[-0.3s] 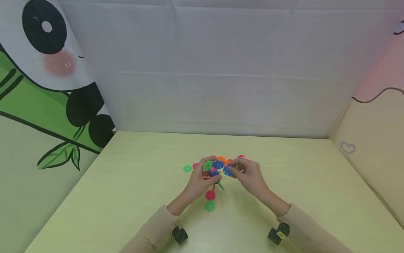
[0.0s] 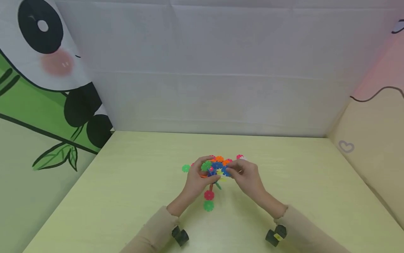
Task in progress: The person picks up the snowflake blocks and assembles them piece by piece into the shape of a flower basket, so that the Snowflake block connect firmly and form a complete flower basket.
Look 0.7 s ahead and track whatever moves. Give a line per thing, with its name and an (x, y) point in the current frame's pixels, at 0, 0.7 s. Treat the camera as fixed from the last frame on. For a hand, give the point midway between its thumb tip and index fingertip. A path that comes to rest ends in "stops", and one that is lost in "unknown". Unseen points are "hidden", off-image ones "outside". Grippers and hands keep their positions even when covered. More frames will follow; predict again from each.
multicolored snowflake block assembly: (213, 174) (214, 183)
blue snowflake block: (217, 166) (217, 175)
left hand: (212, 166) (213, 175)

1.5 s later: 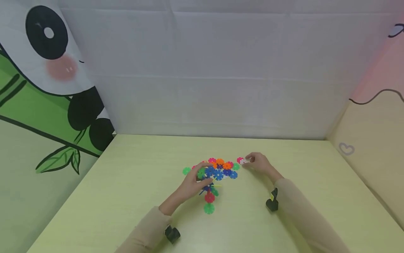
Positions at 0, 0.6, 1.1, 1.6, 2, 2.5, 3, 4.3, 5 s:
blue snowflake block: hidden (220, 169) (220, 164) (222, 162) (219, 163) (217, 165) (216, 165) (210, 163) (210, 161)
white snowflake block: hidden (243, 163) (230, 171) (228, 169) (226, 171) (225, 172) (225, 168) (221, 165) (220, 162)

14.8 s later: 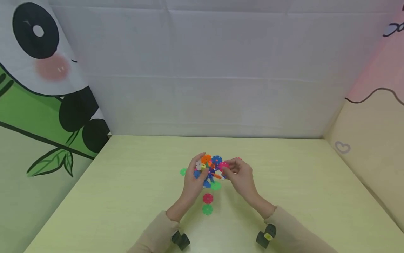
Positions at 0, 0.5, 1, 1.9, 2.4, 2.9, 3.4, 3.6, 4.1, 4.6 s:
multicolored snowflake block assembly: (209, 171) (213, 174) (213, 175) (207, 182) (208, 181) (208, 179) (210, 182) (210, 182) stops
orange snowflake block: (206, 160) (207, 162) (206, 165) (195, 175) (195, 174) (196, 174) (197, 176) (198, 176) (199, 179) (200, 179)
blue snowflake block: (217, 160) (216, 159) (216, 161) (201, 169) (202, 168) (202, 167) (203, 169) (203, 169) (205, 171) (207, 172)
pink snowflake block: (223, 167) (224, 164) (223, 165) (211, 169) (211, 168) (212, 167) (213, 169) stops
green snowflake block: hidden hidden hidden (234, 165) (235, 167) (225, 169) (221, 175) stops
left hand: (202, 160) (206, 161) (209, 163) (201, 169) unknown
right hand: (217, 166) (217, 163) (217, 165) (227, 164) (229, 167) (219, 168) (215, 173) stops

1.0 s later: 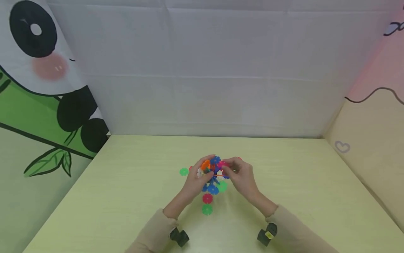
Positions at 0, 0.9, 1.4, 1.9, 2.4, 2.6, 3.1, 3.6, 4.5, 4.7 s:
multicolored snowflake block assembly: (213, 175) (206, 182) (207, 181) (208, 180) (209, 182) (210, 182) (212, 182) (213, 183) (216, 178) (215, 176)
orange snowflake block: (205, 165) (194, 175) (195, 175) (195, 174) (196, 176) (197, 177) (198, 179) (200, 179) (206, 172) (207, 169)
blue snowflake block: (215, 161) (200, 169) (201, 168) (202, 167) (203, 169) (203, 170) (204, 171) (206, 172) (216, 167) (218, 165)
pink snowflake block: (222, 165) (210, 169) (211, 168) (211, 167) (212, 169) (212, 168) (213, 168) (215, 169) (226, 168) (227, 167)
green snowflake block: hidden (234, 165) (235, 167) (224, 170) (221, 175) (220, 174) (220, 171) (221, 172) hidden hidden
left hand: (209, 163) (200, 169) unknown
right hand: (216, 165) (227, 164) (229, 167) (218, 168) (215, 173) (215, 172) (214, 171) (215, 172) (219, 171) (219, 171)

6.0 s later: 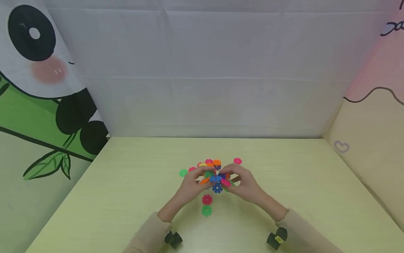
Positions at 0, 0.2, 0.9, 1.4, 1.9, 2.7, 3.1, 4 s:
multicolored snowflake block assembly: (216, 180) (215, 180) (214, 180) (212, 182) (211, 176) (203, 170) (206, 171) (206, 178)
white snowflake block: hidden hidden hidden (198, 182) (197, 175) (192, 170) (194, 169) hidden
orange snowflake block: (205, 181) (203, 182) (204, 190) (204, 194) (200, 181) (199, 172) (199, 181) (193, 183)
blue snowflake block: (215, 179) (215, 180) (216, 188) (215, 194) (211, 190) (205, 183) (207, 184) (200, 187)
pink snowflake block: (225, 183) (225, 183) (226, 190) (223, 191) (218, 187) (211, 178) (216, 181) (211, 188)
dark blue snowflake block: hidden hidden hidden hidden hidden (226, 172) (226, 172) (218, 158)
left hand: (209, 175) (208, 175) (206, 174) (207, 175) (206, 169) (199, 164) stops
right hand: (215, 179) (214, 179) (214, 176) (214, 179) (213, 179) (224, 167) (222, 171) (213, 156)

